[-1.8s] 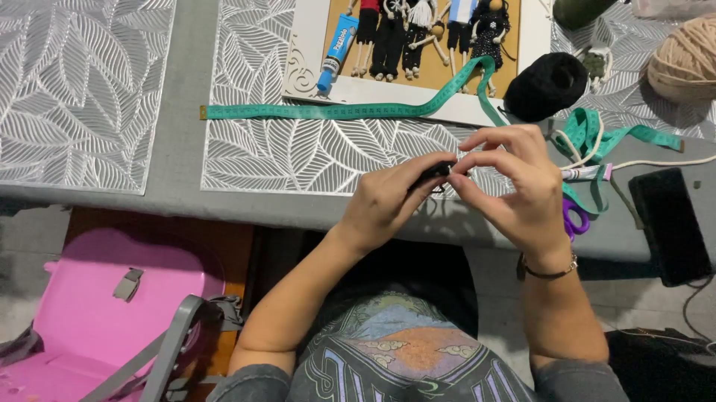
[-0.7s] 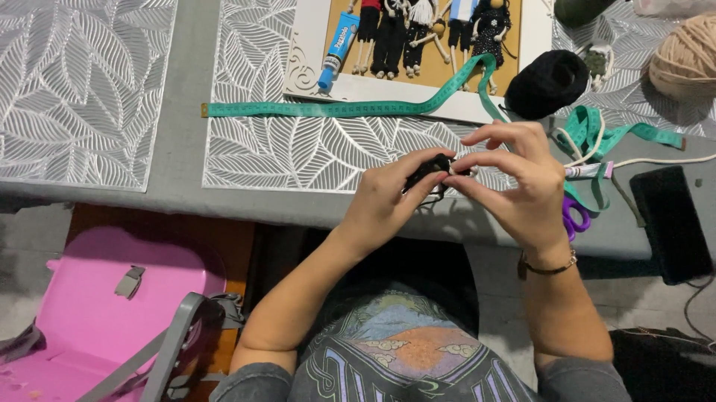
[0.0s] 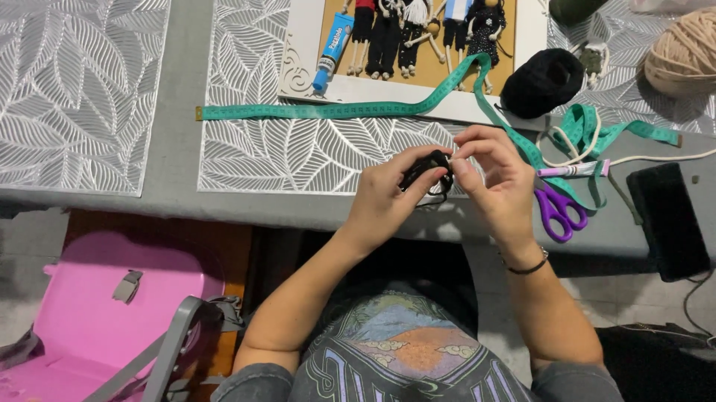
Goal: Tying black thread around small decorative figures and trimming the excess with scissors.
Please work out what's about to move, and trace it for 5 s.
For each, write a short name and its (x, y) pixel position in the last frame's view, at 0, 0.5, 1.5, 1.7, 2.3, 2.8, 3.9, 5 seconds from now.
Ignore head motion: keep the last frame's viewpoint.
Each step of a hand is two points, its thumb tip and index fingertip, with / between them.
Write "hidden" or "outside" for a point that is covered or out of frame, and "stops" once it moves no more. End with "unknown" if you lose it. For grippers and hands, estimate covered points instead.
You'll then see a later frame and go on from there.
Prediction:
black and olive-green macrame figure: (427, 171) (430, 172) (428, 166) (428, 168) (435, 173) (433, 168) (443, 157) (445, 156)
purple-handled scissors: (548, 199) (548, 199) (548, 199) (548, 199) (548, 199) (548, 199) (562, 225) (527, 213)
left hand: (443, 171)/(447, 147) (450, 173)/(453, 144) (438, 157)/(455, 142) (439, 159)/(455, 144) (452, 178)/(461, 148) (447, 165)/(456, 146) (445, 163)/(453, 144) (451, 161)/(464, 145)
right hand: (455, 159)/(458, 157) (452, 164)/(458, 163) (447, 160)/(456, 158) (450, 159)/(458, 158) (462, 160)/(468, 163) (459, 161)/(466, 160) (520, 251)/(566, 237) (502, 246)/(549, 221)

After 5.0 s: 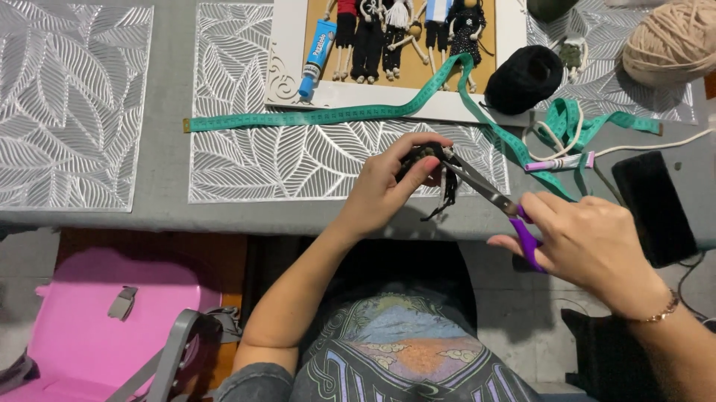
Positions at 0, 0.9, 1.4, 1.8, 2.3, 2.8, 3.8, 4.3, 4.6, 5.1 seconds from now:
black and olive-green macrame figure: (428, 157) (432, 160) (437, 161) (443, 166) (448, 167) (452, 167) (453, 165) (447, 163) (437, 167) (426, 169)
purple-handled scissors: (510, 210) (499, 210) (500, 201) (490, 191) (487, 188) (488, 188) (485, 185) (519, 183) (519, 188) (534, 209)
left hand: (434, 163)/(447, 146) (437, 164)/(456, 152) (439, 170)/(457, 150) (448, 175)/(460, 163) (454, 179)/(466, 157) (459, 178)/(468, 156) (462, 174)/(472, 161) (450, 169)/(470, 158) (437, 175)/(458, 144) (422, 178)/(428, 162)
right hand: (492, 243)/(535, 215) (474, 240)/(517, 216) (475, 228)/(527, 209) (462, 222)/(511, 195) (455, 229)/(516, 199) (458, 223)/(510, 196) (458, 218)/(502, 194) (487, 217)/(516, 196) (538, 224)/(532, 179) (455, 168)/(463, 163)

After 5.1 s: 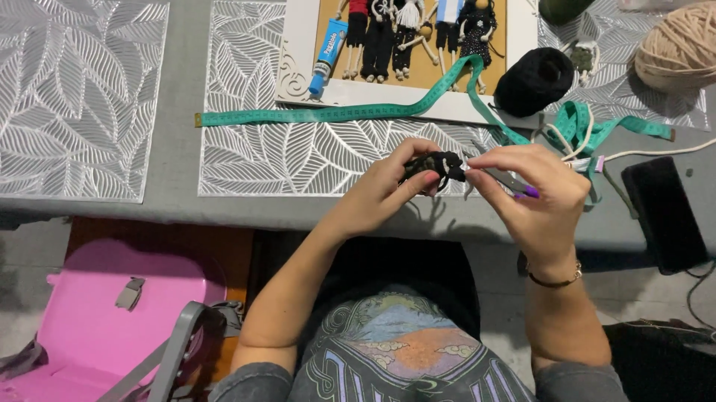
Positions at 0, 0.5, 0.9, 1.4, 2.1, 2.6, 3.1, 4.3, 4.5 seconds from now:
black and olive-green macrame figure: (437, 168) (430, 165) (418, 154) (417, 155) (419, 157) (417, 156) (413, 161) (418, 164) (417, 165)
left hand: (434, 176)/(440, 160) (432, 175)/(437, 157) (416, 166)/(427, 142) (418, 166)/(423, 130) (428, 159)/(419, 146) (416, 158)/(426, 144) (415, 167)/(421, 147) (427, 172)/(435, 148) (426, 172)/(431, 148)
right hand: (467, 167)/(475, 162) (460, 157)/(465, 158) (512, 215)/(501, 212) (432, 165)/(435, 150) (445, 143)/(452, 132) (472, 126)/(474, 136) (429, 163)/(439, 156) (444, 151)/(447, 157) (438, 152)/(447, 155)

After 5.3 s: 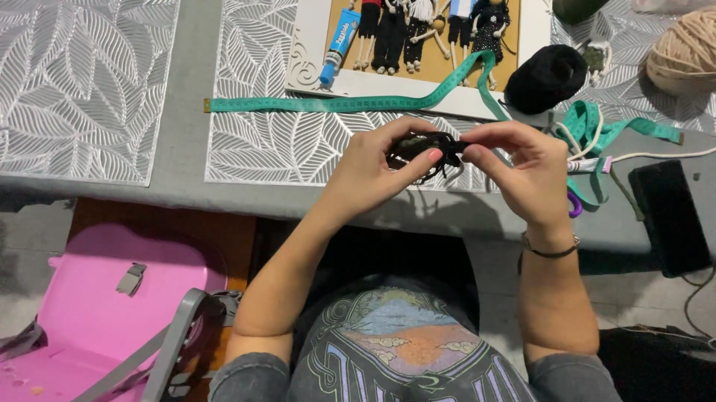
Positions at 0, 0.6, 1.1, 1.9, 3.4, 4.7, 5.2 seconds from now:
black and olive-green macrame figure: (432, 148) (433, 130) (439, 128) (448, 136) (450, 132) (461, 136) (473, 143)
left hand: (438, 153)/(437, 128) (444, 121)/(430, 142) (452, 139)/(436, 138) (459, 122)/(439, 148) (447, 139)/(455, 126) (456, 164)/(451, 142) (453, 159)/(453, 146)
right hand: (462, 147)/(466, 135) (459, 144)/(467, 132) (453, 156)/(480, 105) (448, 164)/(467, 143) (459, 142)/(493, 131) (469, 140)/(499, 114) (473, 145)/(510, 103)

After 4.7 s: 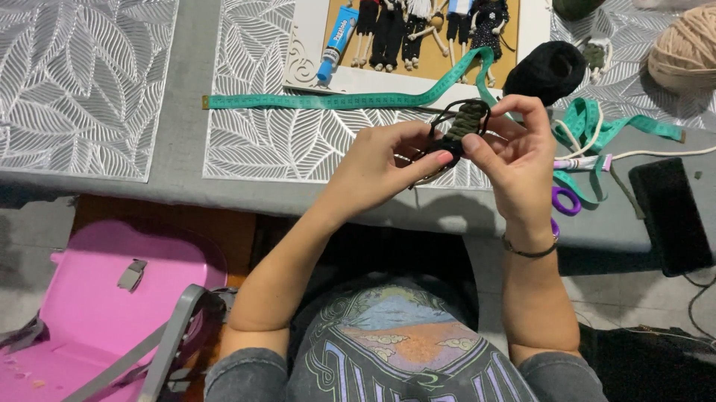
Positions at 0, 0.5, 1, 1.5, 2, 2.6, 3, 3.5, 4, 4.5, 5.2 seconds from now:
black and olive-green macrame figure: (458, 133) (470, 140) (468, 147) (465, 148) (467, 144) (469, 138) (466, 134) (466, 137) stops
left hand: (453, 160)/(448, 138) (449, 155)/(450, 142) (451, 157)/(452, 143) (453, 159)/(454, 138) (459, 157)/(457, 135) (454, 146)/(454, 131) (467, 154)/(459, 130) (461, 156)/(456, 141) (459, 146)/(456, 127) (470, 152)/(459, 135) (461, 141)/(452, 127)
right hand: (467, 136)/(497, 111) (470, 142)/(507, 99) (470, 150)/(515, 120) (466, 145)/(519, 118) (474, 138)/(508, 114) (474, 135)/(512, 119) (476, 132)/(511, 116) (486, 130)/(500, 111) (474, 128)/(490, 112) (477, 126)/(492, 116) (470, 126)/(482, 117)

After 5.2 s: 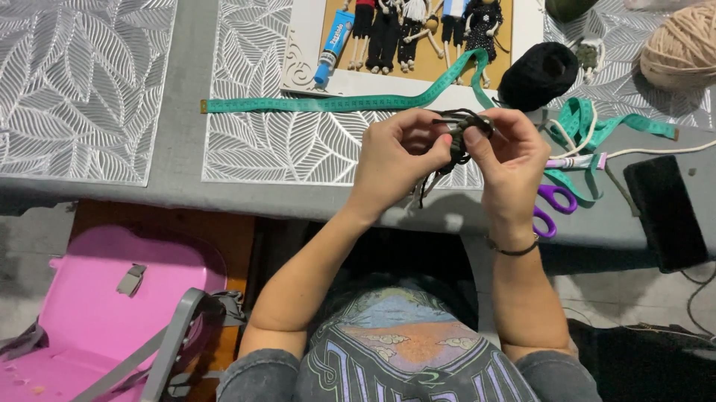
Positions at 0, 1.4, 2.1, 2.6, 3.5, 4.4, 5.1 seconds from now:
black and olive-green macrame figure: (456, 140) (444, 138) (437, 140) (444, 145) (440, 151) (444, 150) (448, 145)
left hand: (457, 142)/(448, 129) (457, 146)/(454, 129) (450, 146)/(457, 118) (458, 153)/(465, 135) (468, 154)/(460, 147) (469, 163)/(466, 153) (428, 135)/(433, 133)
right hand: (466, 128)/(477, 119) (473, 121)/(482, 106) (467, 127)/(473, 124) (473, 140)/(480, 135) (473, 153)/(476, 151) (472, 149)/(474, 150) (483, 137)/(487, 138)

